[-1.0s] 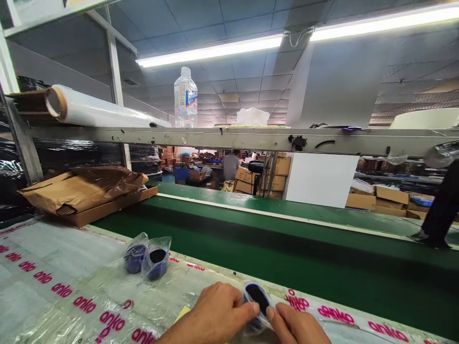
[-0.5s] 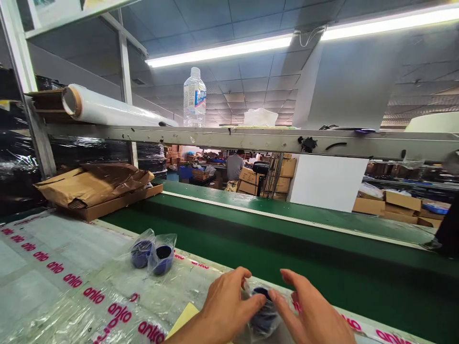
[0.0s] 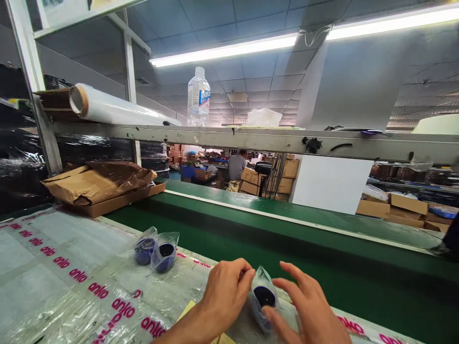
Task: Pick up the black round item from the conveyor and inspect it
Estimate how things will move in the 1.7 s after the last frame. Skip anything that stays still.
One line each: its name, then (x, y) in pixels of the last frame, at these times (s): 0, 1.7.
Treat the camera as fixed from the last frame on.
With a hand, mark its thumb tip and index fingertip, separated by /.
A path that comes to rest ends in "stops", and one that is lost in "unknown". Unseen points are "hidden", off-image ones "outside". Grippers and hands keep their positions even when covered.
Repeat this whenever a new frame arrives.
blue and black round item in clear bag: (263, 301) (140, 311)
left hand: (251, 270)/(254, 285) (150, 286)/(156, 286)
right hand: (270, 304)/(270, 284) (201, 265)/(201, 271)

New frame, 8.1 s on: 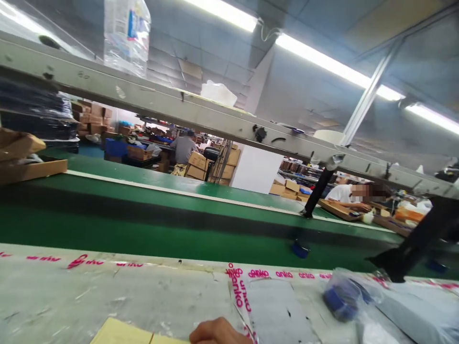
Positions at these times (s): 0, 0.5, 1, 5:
black round item with blue rim: (300, 248) (281, 250) (258, 252) (201, 316)

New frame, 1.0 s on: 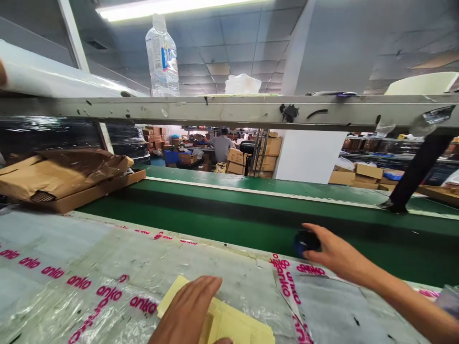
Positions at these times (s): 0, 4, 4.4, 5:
black round item with blue rim: (307, 243) (247, 289) (244, 286) (244, 284)
left hand: outside/(224, 286) (247, 306)/(245, 280) (247, 301)/(246, 279) (244, 298)/(245, 276)

